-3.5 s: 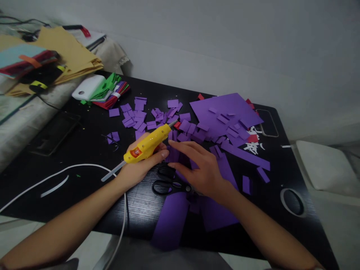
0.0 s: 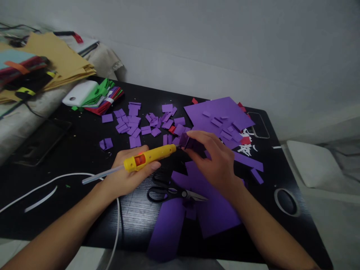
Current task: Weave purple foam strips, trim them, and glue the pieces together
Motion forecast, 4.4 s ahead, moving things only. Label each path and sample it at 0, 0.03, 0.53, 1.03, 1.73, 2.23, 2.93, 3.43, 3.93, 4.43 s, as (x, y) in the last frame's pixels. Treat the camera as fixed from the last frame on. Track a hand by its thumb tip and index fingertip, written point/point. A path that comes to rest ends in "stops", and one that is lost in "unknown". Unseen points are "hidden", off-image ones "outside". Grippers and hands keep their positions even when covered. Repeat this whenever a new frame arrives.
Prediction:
yellow hot glue gun: (148, 157) (148, 157) (148, 155) (154, 157) (159, 159) stops
woven purple foam piece: (185, 142) (185, 142) (185, 143) (188, 141) (189, 139) (174, 156) (171, 163) (171, 165) stops
right hand: (190, 147)/(186, 134) (190, 146)/(186, 134) (190, 148)/(183, 136) (191, 146)/(186, 133) (187, 147)/(196, 129) (176, 160)/(175, 147) (171, 174)/(170, 152) (172, 165)/(175, 160) (170, 167)/(173, 162) (171, 165)/(172, 162)

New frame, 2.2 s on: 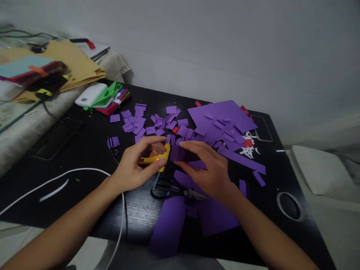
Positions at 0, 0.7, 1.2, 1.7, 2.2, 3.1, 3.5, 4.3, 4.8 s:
woven purple foam piece: (178, 154) (174, 160) (174, 162) (173, 163) (173, 163) (171, 167) stops
left hand: (163, 159)/(164, 139) (170, 172)/(174, 152) (170, 171)/(174, 145) (164, 163)/(169, 158) (165, 164)/(168, 159) (163, 161)/(159, 157) (147, 145)/(150, 155) (168, 162)/(167, 163) (166, 163)/(168, 162)
right hand: (179, 158)/(178, 146) (174, 171)/(173, 151) (175, 162)/(178, 158) (174, 164)/(176, 159) (174, 162)/(176, 160) (175, 162)/(178, 157) (176, 161)/(179, 156) (173, 163)/(175, 156) (172, 164)/(173, 162)

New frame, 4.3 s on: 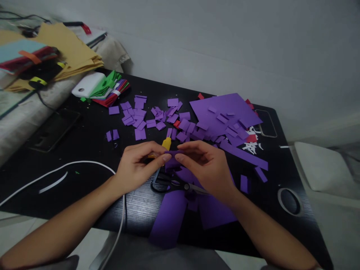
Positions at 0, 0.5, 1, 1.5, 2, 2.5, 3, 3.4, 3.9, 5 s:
woven purple foam piece: (173, 160) (173, 161) (173, 162) (172, 163) (179, 162) (181, 157) (183, 152) (184, 149) (176, 150) (175, 154)
left hand: (169, 156)/(168, 157) (167, 157)/(169, 156) (168, 158)/(170, 154) (168, 157)/(168, 158) (158, 141)/(156, 145) (159, 137)/(155, 142) (164, 145)/(156, 145) (160, 139)/(162, 149) (174, 154)/(169, 158) (170, 147)/(169, 144)
right hand: (174, 157)/(177, 150) (174, 159)/(174, 156) (172, 159)/(174, 156) (174, 158)/(172, 159) (179, 153)/(178, 154) (183, 147)/(182, 147) (187, 142)/(188, 136) (191, 140)/(186, 138) (181, 151)/(178, 141) (176, 156)/(174, 142)

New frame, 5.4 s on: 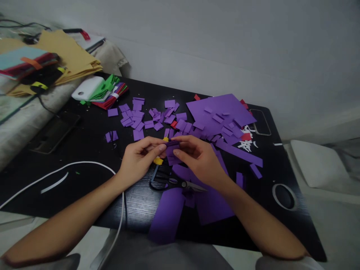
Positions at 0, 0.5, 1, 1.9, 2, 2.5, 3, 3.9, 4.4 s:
yellow hot glue gun: (159, 155) (159, 155) (159, 155) (159, 155) (159, 155) (159, 155) (159, 155) (160, 149) (143, 125)
woven purple foam piece: (173, 152) (173, 154) (174, 154) (174, 154) (173, 154) (173, 155) (173, 153) (191, 137) (190, 142)
left hand: (165, 146)/(166, 144) (165, 144)/(165, 147) (166, 146)/(165, 149) (164, 145)/(165, 148) (164, 146)/(165, 148) (168, 154)/(167, 145) (164, 149)/(165, 139) (152, 155)/(156, 149) (146, 136)/(148, 129)
right hand: (173, 152)/(171, 141) (172, 153)/(170, 142) (173, 149)/(171, 144) (175, 153)/(177, 138) (175, 154)/(176, 139) (173, 150)/(170, 144) (174, 148)/(172, 141) (194, 134)/(194, 127) (193, 135)/(202, 133)

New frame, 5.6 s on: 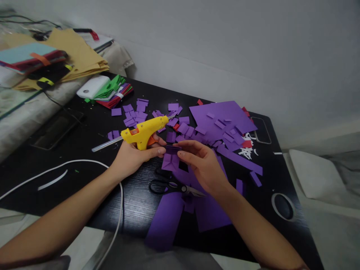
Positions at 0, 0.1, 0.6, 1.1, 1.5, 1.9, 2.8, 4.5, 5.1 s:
yellow hot glue gun: (144, 131) (145, 132) (147, 132) (150, 134) (140, 130) (140, 135) (145, 140) hidden (148, 143)
woven purple foam piece: (172, 156) (171, 157) (170, 158) (173, 155) (181, 149) (187, 147) (187, 145) stops
left hand: (166, 149)/(157, 140) (167, 150)/(158, 141) (168, 151)/(159, 142) (170, 156)/(162, 145) (154, 140)/(154, 138) (148, 144)/(155, 144) (153, 146)/(150, 151) unknown
right hand: (177, 154)/(179, 144) (176, 155)/(178, 145) (174, 156)/(176, 147) (175, 155)/(181, 147) (185, 146)/(194, 143) (195, 142)/(194, 145) (193, 144)/(191, 139) (190, 146)/(188, 138) (190, 145)/(189, 136)

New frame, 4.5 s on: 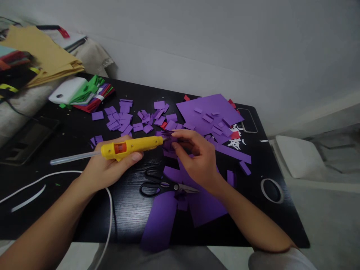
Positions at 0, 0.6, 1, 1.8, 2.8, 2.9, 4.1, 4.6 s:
yellow hot glue gun: hidden (130, 146) (128, 140) (144, 150) (142, 146) stops
woven purple foam piece: (170, 144) (170, 143) (176, 139) (175, 148) (159, 166) stops
right hand: (176, 145)/(171, 136) (175, 144)/(173, 135) (182, 138)/(182, 128) (175, 144)/(177, 132) (157, 158)/(160, 156) (157, 160)/(160, 155) (159, 158)/(160, 153) (161, 156)/(162, 155)

